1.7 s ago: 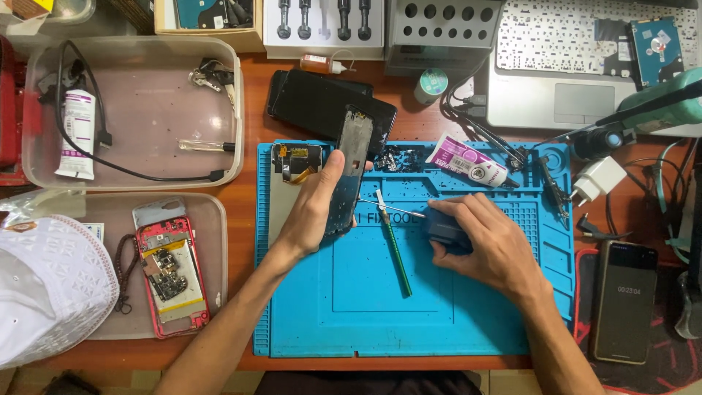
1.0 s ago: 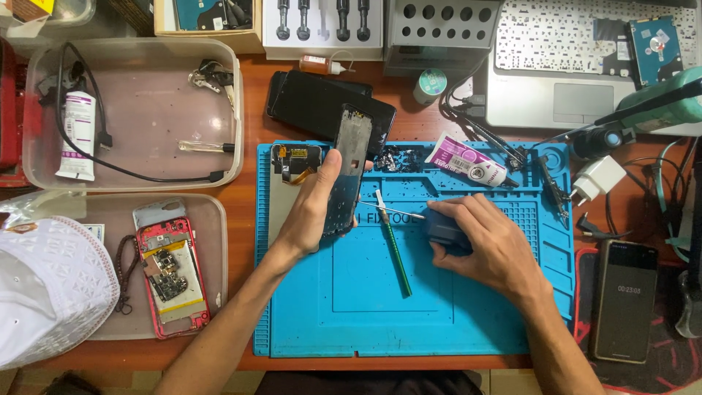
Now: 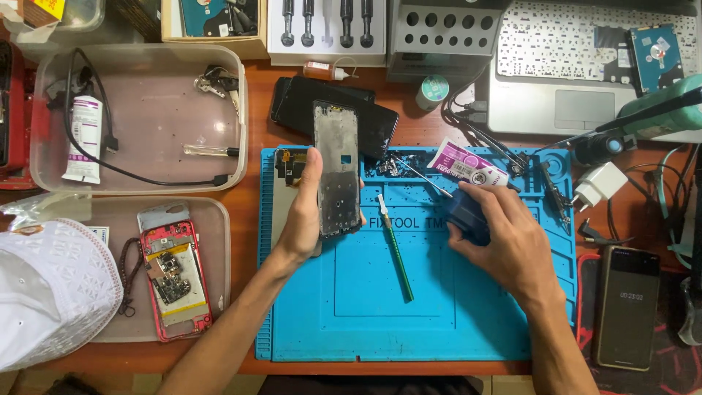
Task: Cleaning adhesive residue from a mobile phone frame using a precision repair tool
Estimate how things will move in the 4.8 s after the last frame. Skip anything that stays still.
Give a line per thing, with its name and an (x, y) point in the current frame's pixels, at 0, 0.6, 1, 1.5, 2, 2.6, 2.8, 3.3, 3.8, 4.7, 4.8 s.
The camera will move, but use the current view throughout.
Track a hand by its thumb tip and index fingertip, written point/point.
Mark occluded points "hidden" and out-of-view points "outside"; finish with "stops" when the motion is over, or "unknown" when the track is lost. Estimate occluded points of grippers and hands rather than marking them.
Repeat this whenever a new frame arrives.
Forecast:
grey phone frame: (338, 169) (340, 176) (340, 176) (331, 172) (353, 199) stops
blue electric glue remover tool: (469, 215) (485, 226) stops
green-handled precision knife: (395, 250) (395, 247) (402, 243) (416, 246) (428, 266) (408, 275) (408, 274) (407, 270) (406, 266) (422, 271) (420, 270)
left hand: (305, 154)/(365, 178) (334, 169)/(355, 160) (347, 179)/(350, 158) (344, 192)/(342, 157) (368, 210)/(366, 189) (362, 209)/(351, 176) (360, 209)/(349, 176) (366, 199)/(374, 194) (368, 198)/(368, 192) (366, 210)/(359, 177) (365, 209)/(357, 177)
right hand: (452, 230)/(462, 188) (384, 259)/(383, 234) (394, 251)/(393, 229) (412, 253)/(401, 252) (417, 246)/(406, 240) (385, 248)/(384, 241) (386, 246)/(384, 242) (386, 244)/(387, 242) (383, 241)/(388, 240) (397, 230)/(397, 225) (396, 231)/(398, 225)

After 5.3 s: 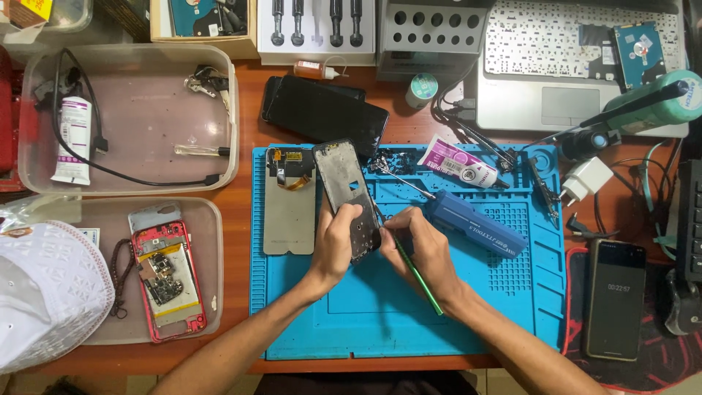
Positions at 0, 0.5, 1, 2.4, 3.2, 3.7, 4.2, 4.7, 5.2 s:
left hand: (360, 206)/(350, 173) (360, 207)/(346, 170) (361, 210)/(347, 177) (360, 209)/(356, 181) (359, 211)/(344, 172) (361, 208)/(360, 180) (362, 208)/(357, 175) (367, 198)/(369, 186) (368, 198)/(374, 199)

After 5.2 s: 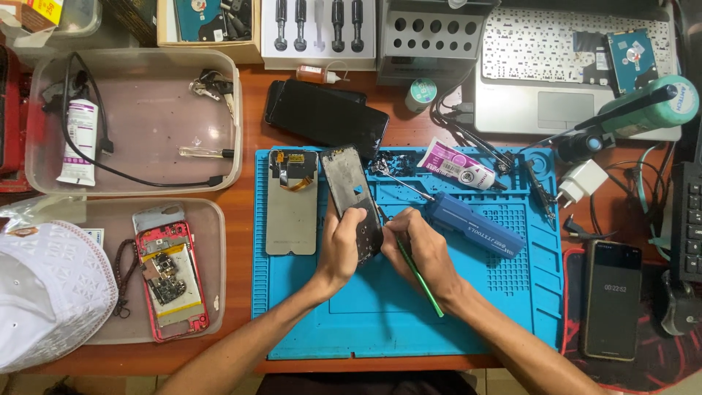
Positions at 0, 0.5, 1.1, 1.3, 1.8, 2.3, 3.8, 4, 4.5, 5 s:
grey phone frame: (353, 205) (353, 204) (353, 205) (353, 205) (355, 205) (358, 208) (337, 180) stops
blue electric glue remover tool: (473, 225) (473, 225) (473, 225) (473, 225) (473, 225) (473, 225) (438, 220) stops
green-handled precision knife: (412, 267) (409, 261) (410, 265) (410, 263) (414, 268) (414, 257) (366, 265) stops
left hand: (371, 197)/(376, 199) (366, 209)/(361, 179) (367, 205)/(364, 180) (367, 206)/(365, 184) (371, 204)/(374, 189) (369, 214)/(369, 187) (318, 162)/(352, 165) (321, 161)/(350, 157) (322, 162)/(352, 162) (320, 162)/(353, 172)
right hand: (387, 227)/(388, 229) (382, 226)/(386, 227) (386, 231)/(389, 232) (383, 229)/(387, 228) (386, 229)/(389, 230) (385, 222)/(389, 221) (426, 232)/(423, 197) (425, 233)/(424, 197) (424, 233)/(422, 199) (425, 236)/(421, 204)

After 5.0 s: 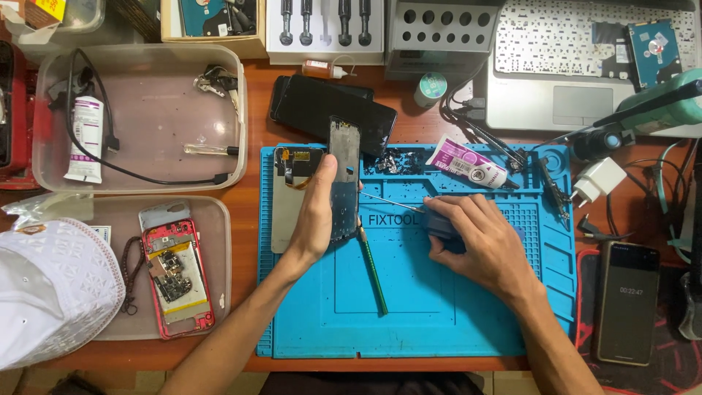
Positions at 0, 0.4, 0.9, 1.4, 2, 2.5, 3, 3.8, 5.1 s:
blue electric glue remover tool: (443, 223) (444, 222) (444, 221) (445, 222) (444, 222) (445, 223) (444, 224) (452, 214) (478, 218)
green-handled precision knife: (372, 266) (372, 266) (372, 266) (372, 266) (372, 266) (372, 266) (372, 266) (372, 266) (402, 242)
right hand: (432, 236)/(428, 204) (433, 237)/(428, 204) (433, 234)/(431, 202) (433, 235)/(430, 202) (434, 234)/(429, 203) (432, 232)/(430, 202) (432, 235)/(430, 204) (439, 223)/(438, 189) (399, 248)/(400, 240)

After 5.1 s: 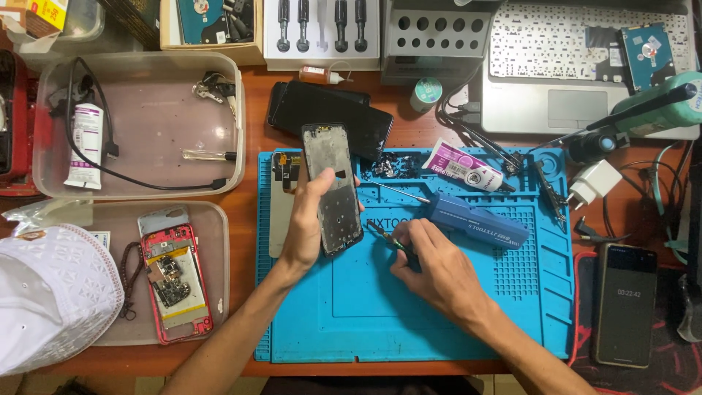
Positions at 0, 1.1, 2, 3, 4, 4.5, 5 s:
grey phone frame: (333, 189) (357, 217) (356, 218) (360, 219) hidden hidden (358, 219)
green-handled precision knife: (399, 246) (416, 273) (411, 272) stops
left hand: (324, 175)/(350, 168) (328, 179)/(384, 201) (330, 184)/(361, 187) (340, 188)/(340, 172) unknown
right hand: (396, 252)/(397, 244) (391, 246)/(390, 241) (388, 241)/(386, 239) stops

